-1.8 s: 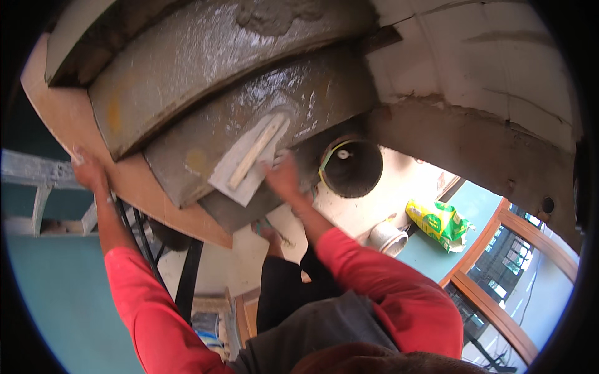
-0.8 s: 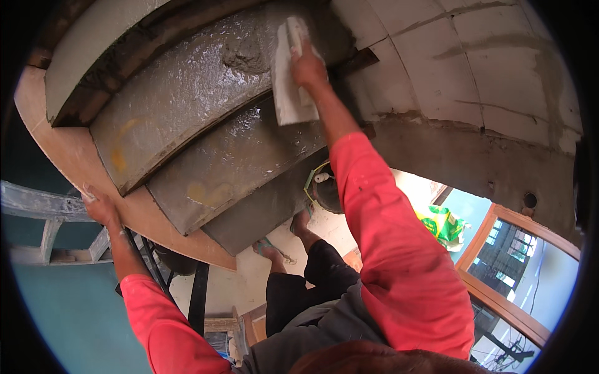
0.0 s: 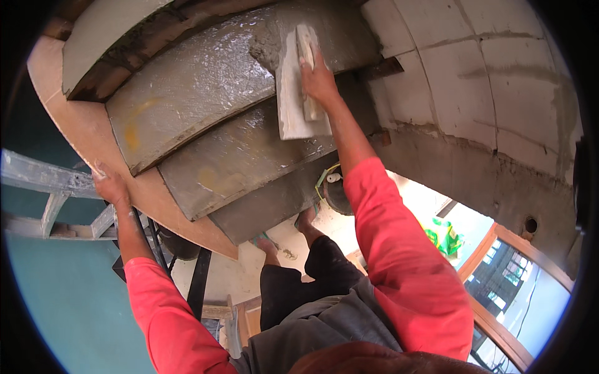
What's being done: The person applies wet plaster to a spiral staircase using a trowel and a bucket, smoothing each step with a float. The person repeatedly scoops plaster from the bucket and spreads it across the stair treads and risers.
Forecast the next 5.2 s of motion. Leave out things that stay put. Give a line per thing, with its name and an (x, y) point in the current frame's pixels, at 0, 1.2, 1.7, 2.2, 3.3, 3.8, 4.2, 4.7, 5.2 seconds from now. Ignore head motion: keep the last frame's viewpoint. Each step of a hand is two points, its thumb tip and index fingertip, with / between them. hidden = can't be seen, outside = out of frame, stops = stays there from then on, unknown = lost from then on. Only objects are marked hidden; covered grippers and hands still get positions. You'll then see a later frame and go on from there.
large white plastering float with wooden handle: (303, 84) (256, 94) (210, 116) (200, 131) (161, 135) (171, 169) (231, 106) (174, 130) (157, 150)
left hand: (99, 160)/(98, 166) (100, 157)/(100, 160) (102, 154)/(103, 157) stops
right hand: (301, 59)/(315, 38) (257, 80)/(280, 61) (204, 105)/(216, 76) (192, 122)/(208, 94) (151, 126)/(155, 97) (159, 167)/(157, 139) (231, 96)/(253, 71) (169, 117)/(191, 89) (150, 145)/(164, 117)

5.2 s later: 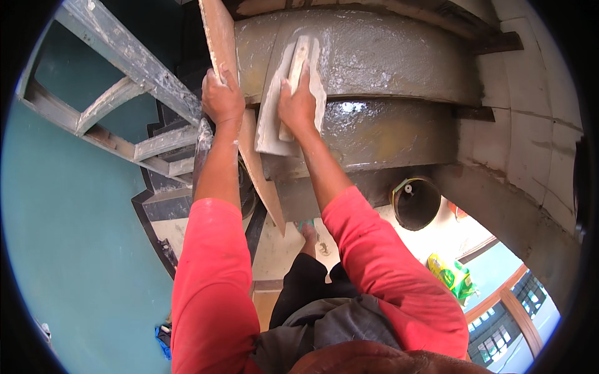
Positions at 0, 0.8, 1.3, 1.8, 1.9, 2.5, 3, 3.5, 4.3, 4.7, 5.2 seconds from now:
large white plastering float with wooden handle: (290, 92) (325, 133) (311, 95) (385, 88) (395, 89) (430, 90) (453, 93) (458, 103) (433, 113) (431, 107) (342, 118)
left hand: (225, 66)/(217, 74) (223, 64)/(216, 73) (218, 67)/(211, 73) (211, 69)/(201, 74) (210, 69)/(199, 74) (204, 72)/(193, 79) (201, 74)/(190, 82) (202, 71)/(191, 78) (207, 68)/(194, 76) stops
right hand: (284, 84)/(307, 66) (318, 136)/(321, 104) (296, 82)/(307, 61) (379, 74)/(386, 57) (392, 74)/(401, 57) (433, 78)/(438, 63) (458, 82)/(464, 70) (464, 91)/(472, 81) (443, 103)/(456, 103) (443, 94)/(456, 97) (326, 119)/(343, 98)

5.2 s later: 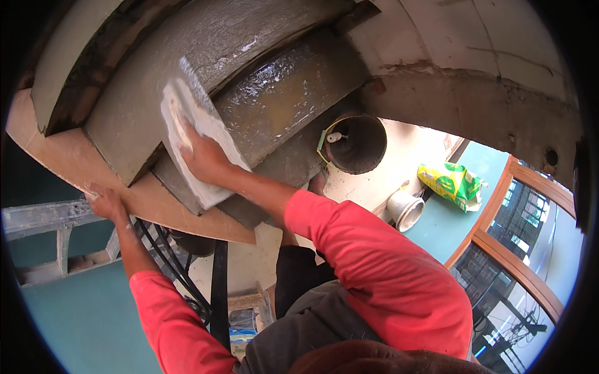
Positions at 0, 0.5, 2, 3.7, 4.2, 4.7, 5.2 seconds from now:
large white plastering float with wooden handle: (199, 136) (190, 107) stops
small square-bladed metal trowel: (335, 137) (335, 137) (344, 143) (344, 11) (341, 0) stops
left hand: (89, 181)/(91, 185) (87, 178)/(90, 188) (77, 185)/(81, 195) (87, 185)/(89, 193) stops
right hand: (184, 150)/(190, 117) (175, 104)/(187, 77) (346, 147)/(348, 157) (337, 15)/(345, 17) (336, 9)/(345, 11) (332, 8)/(339, 8) (328, 10)/(334, 11)

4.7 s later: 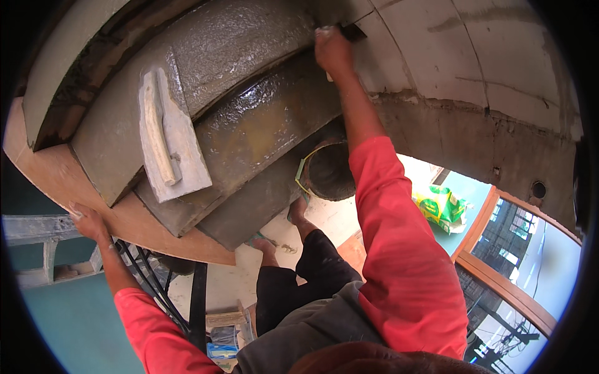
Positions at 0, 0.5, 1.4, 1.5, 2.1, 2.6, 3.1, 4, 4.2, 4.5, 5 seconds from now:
small square-bladed metal trowel: (325, 22) (324, 21) (341, 157) (342, 177) (326, 173) (336, 170) (303, 74) (302, 53) (339, 147) (332, 160) (312, 170)
left hand: (74, 201)/(76, 207) (74, 200)/(76, 205) (70, 198)/(76, 208) (68, 199)/(75, 209) (60, 200)/(67, 213) (64, 200)/(66, 213) (72, 198)/(76, 207) stops
right hand: (316, 31)/(324, 31) (311, 34)/(319, 34) (343, 175)/(346, 174) (345, 188)/(350, 187) (328, 180)/(332, 181) (350, 185)/(349, 192) (306, 97)/(307, 105) (311, 74)/(311, 82) (340, 164)/(338, 167) (324, 166)/(328, 164) (160, 151)/(177, 119)

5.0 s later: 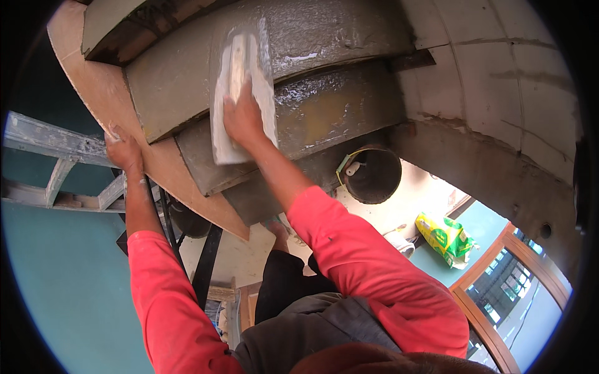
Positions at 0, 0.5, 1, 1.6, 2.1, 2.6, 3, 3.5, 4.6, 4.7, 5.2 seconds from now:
large white plastering float with wooden handle: (243, 93) (334, 99) (377, 70) (370, 73) (360, 105) (308, 77) (294, 92) (342, 70) (362, 50) (364, 49) (333, 34)
right hand: (227, 103)/(252, 80) (332, 112)/(349, 98) (384, 52)/(392, 54) (376, 67)/(385, 67) (368, 95)/(376, 86) (304, 63)/(321, 51) (280, 81)/(293, 65) (354, 50)/(360, 49) (368, 39)/(378, 40) (370, 30)/(378, 33) (352, 10)/(364, 18)

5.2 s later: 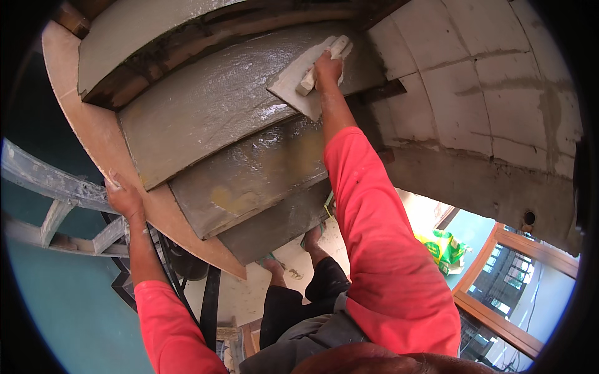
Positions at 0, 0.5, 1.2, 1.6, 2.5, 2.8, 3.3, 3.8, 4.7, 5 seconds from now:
large white plastering float with wooden handle: (309, 75) (274, 109) (181, 162) (196, 181) (273, 172) (230, 190) (236, 211) (273, 198) (241, 216) (241, 216)
small square-bladed metal trowel: (339, 201) (339, 201) (339, 201) (339, 201) (339, 201) (339, 201) (339, 201) (339, 201) (344, 211) (363, 201)
left hand: (113, 171)/(110, 173) (115, 169)/(112, 172) (117, 166)/(117, 171) (116, 165)/(117, 171) (114, 165)/(113, 170) (115, 162)/(114, 167) (111, 162)/(108, 168) (101, 165)/(97, 174) (236, 206)/(215, 190) (338, 222)/(324, 212)
right hand: (326, 50)/(336, 56) (276, 87)/(283, 83) (170, 155)/(181, 133) (183, 176)/(189, 152) (271, 192)/(286, 173) (231, 199)/(239, 175) (233, 223)/(232, 205) (263, 206)/(268, 190) (345, 207)/(344, 208) (361, 196)/(361, 197)

